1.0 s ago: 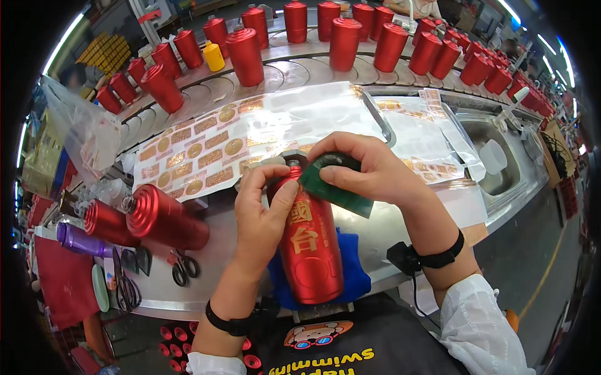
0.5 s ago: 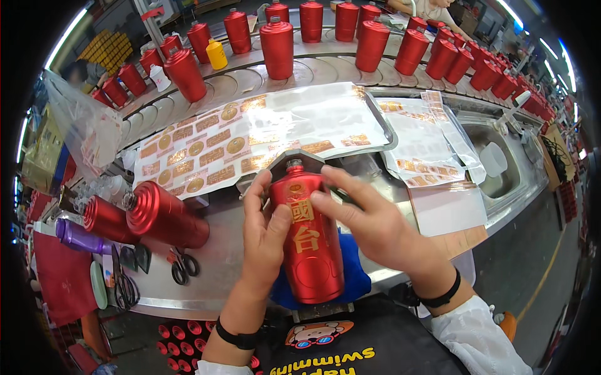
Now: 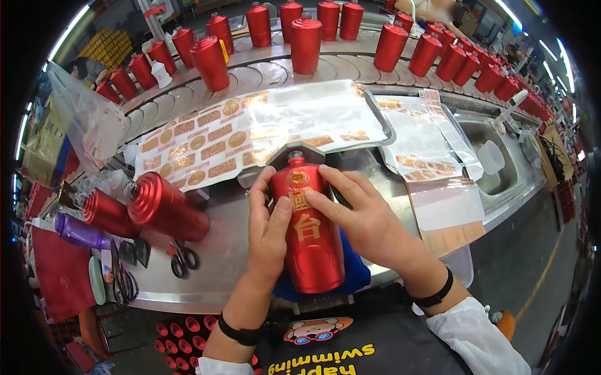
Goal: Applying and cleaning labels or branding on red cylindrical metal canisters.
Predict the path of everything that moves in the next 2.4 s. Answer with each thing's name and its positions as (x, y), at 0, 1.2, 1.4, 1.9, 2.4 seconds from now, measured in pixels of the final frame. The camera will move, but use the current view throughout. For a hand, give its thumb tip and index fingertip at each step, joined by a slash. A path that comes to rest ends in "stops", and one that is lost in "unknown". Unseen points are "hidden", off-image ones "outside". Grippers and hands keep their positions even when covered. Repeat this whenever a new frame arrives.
green plastic squeegee: hidden hidden (353, 183) (344, 180) (340, 180)
left hand: (288, 200)/(273, 171) (294, 173)/(289, 166) (290, 173)/(289, 167) (292, 177)/(288, 166) (296, 175)/(287, 165)
right hand: (340, 216)/(313, 193) (346, 193)/(318, 167) (352, 173)/(336, 150) (332, 165)/(316, 153) (330, 162)/(314, 149)

